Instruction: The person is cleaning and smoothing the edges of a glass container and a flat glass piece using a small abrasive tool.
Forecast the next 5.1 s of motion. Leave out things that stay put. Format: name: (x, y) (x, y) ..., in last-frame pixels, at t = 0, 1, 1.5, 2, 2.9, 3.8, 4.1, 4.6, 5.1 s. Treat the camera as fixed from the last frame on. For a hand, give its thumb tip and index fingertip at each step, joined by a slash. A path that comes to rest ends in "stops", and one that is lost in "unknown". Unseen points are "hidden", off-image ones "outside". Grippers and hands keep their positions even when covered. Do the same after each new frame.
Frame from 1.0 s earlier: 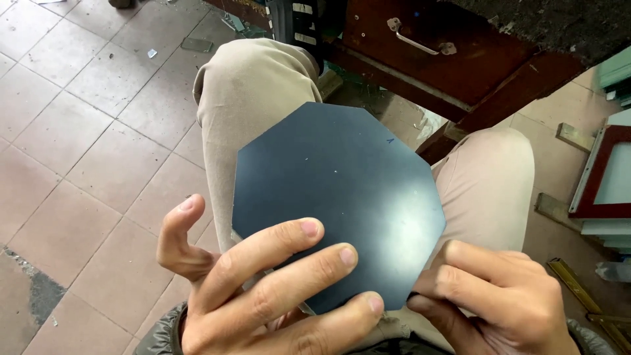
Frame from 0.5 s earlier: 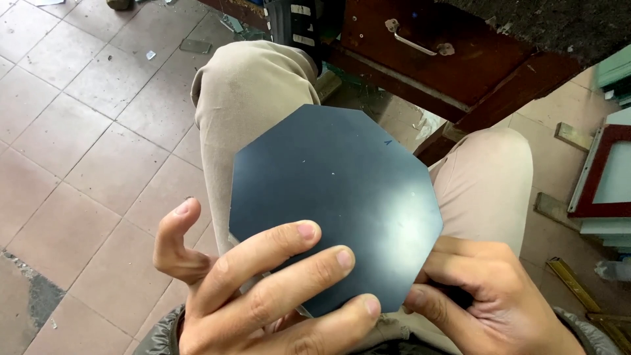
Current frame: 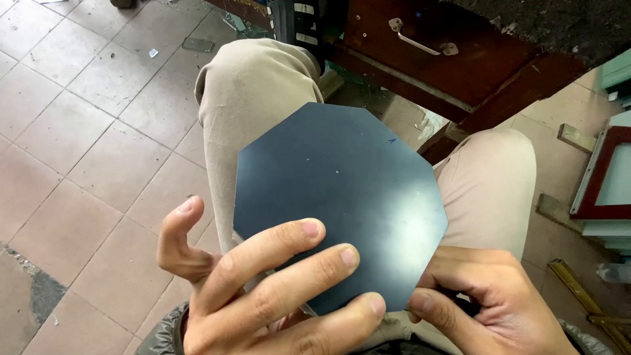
octagonal glass container with dark-backed mirror base: (340, 208) (338, 205) (333, 207) (369, 252) (381, 271) (376, 267) (372, 262) (372, 264) (378, 265)
small metal blade: hidden (420, 314) (432, 275) (556, 233) (547, 211) (553, 203) (548, 211) (539, 216) (547, 209)
left hand: (316, 300)/(378, 315) (344, 293)/(381, 307) (264, 304)/(368, 314) (400, 288)/(347, 200) (380, 244)/(362, 183) (361, 230)/(352, 178) (349, 220)/(349, 176) (348, 221)/(347, 175) (362, 227)/(351, 175)
right hand: (409, 286)/(422, 317) (415, 286)/(426, 323) (441, 260)/(456, 317) (543, 255)/(532, 247) (548, 213)/(523, 198) (548, 205)/(522, 211) (542, 218)/(508, 227) (539, 223)/(523, 192) (570, 214)/(516, 199)

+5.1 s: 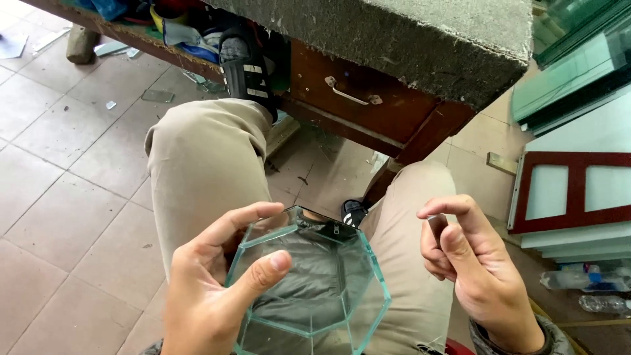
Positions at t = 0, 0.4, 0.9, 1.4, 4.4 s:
octagonal glass container with dark-backed mirror base: (308, 286) (302, 286) (302, 289) (252, 255) (175, 157)
small metal blade: (438, 226) (414, 228) (416, 236) (407, 200) (301, 169)
left hand: (289, 254)/(284, 212) (302, 263)/(288, 219) (297, 262)/(285, 219) (276, 299)/(231, 209) (192, 155)/(188, 127)
right hand: (450, 228)/(418, 220) (415, 232)/(413, 232) (396, 244)/(391, 237) (419, 196)/(406, 204) (291, 129)/(334, 186)

